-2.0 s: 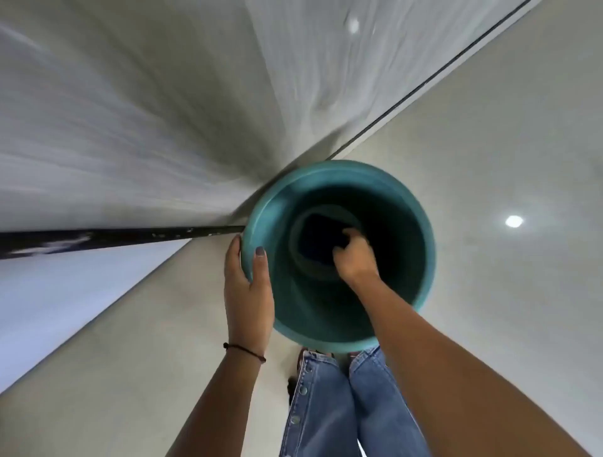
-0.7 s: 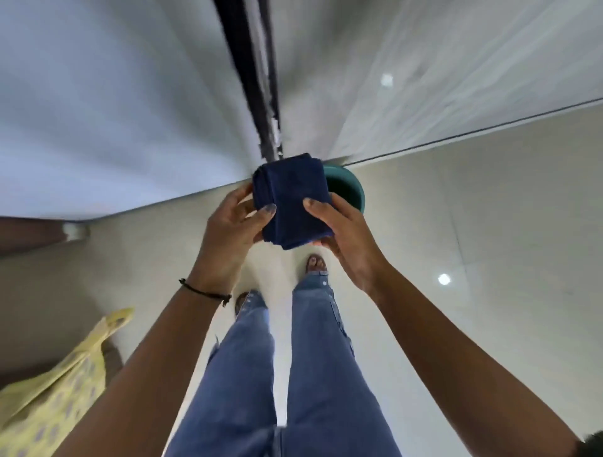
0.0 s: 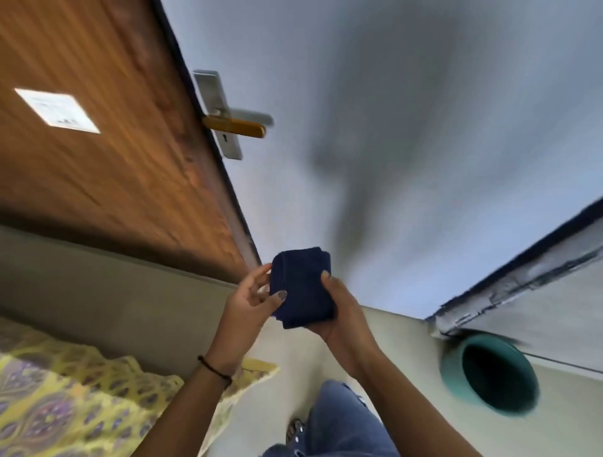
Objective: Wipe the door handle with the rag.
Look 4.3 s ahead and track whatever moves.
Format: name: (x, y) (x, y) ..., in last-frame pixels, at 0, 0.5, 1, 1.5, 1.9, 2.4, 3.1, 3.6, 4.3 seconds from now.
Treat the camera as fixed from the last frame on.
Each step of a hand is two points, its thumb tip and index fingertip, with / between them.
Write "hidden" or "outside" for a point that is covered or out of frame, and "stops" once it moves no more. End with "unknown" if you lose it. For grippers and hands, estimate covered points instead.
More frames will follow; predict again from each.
dark blue rag: (301, 286) (259, 110) (229, 119) (230, 119) (228, 117) (225, 116) (234, 123) (248, 125) (240, 147)
left hand: (283, 293)/(278, 265) (184, 123)/(154, 89) (183, 107)/(134, 64) (188, 122)/(149, 76) (186, 123)/(150, 79) stops
right hand: (316, 278)/(307, 278) (263, 133)/(264, 114) (212, 127)/(223, 114) (220, 125)/(223, 111) (218, 122)/(218, 109) (215, 119)/(214, 107) (217, 120)/(226, 112) (245, 123)/(252, 116) (254, 143)/(258, 136)

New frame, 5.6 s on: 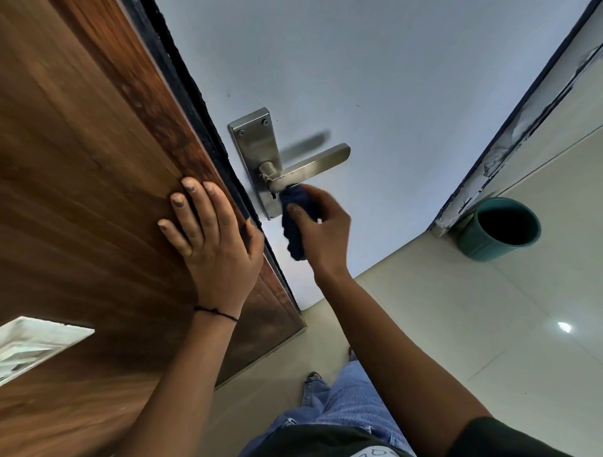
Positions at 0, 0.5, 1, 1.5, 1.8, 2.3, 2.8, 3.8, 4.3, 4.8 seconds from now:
dark blue rag: (298, 217) (304, 198) (311, 189) (352, 170) (324, 158) (325, 177) (285, 189) (309, 212) (407, 210) outside
left hand: (239, 214)/(199, 179) (240, 214)/(199, 184) (240, 216)/(200, 187) (242, 215)/(200, 184) (241, 214)/(200, 185) (241, 215)/(200, 182) (244, 219)/(201, 182) (243, 220)/(205, 183) (370, 218)/(359, 170) outside
right hand: (297, 206)/(299, 187) (299, 193)/(314, 178) (303, 184)/(313, 165) (348, 167)/(350, 149) (299, 172)/(302, 152) (345, 155)/(325, 158) (296, 179)/(287, 171) (302, 206)/(290, 204) (421, 203)/(405, 200) outside

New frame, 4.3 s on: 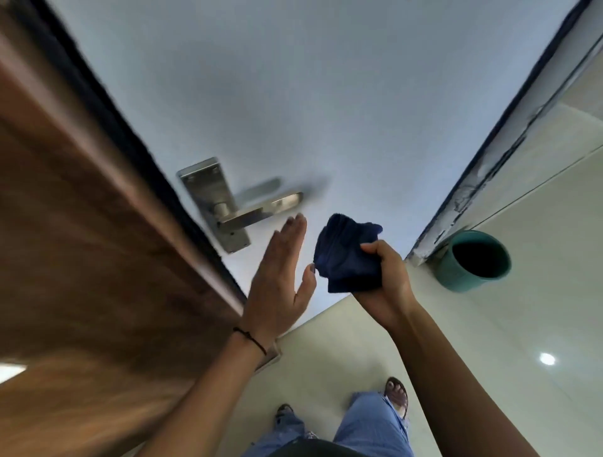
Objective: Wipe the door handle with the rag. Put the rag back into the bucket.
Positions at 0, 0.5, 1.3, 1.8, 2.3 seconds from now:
dark blue rag: (348, 254) (582, 270) (546, 224) (472, 260) (455, 270)
left hand: (311, 262)/(300, 217) (562, 242)/(559, 255) (535, 218)/(533, 222) (467, 256)/(466, 255) (452, 268)/(445, 267)
right hand: (360, 249)/(346, 245) outside/(577, 263) (558, 235)/(561, 227) (476, 267)/(479, 265) (464, 278)/(464, 280)

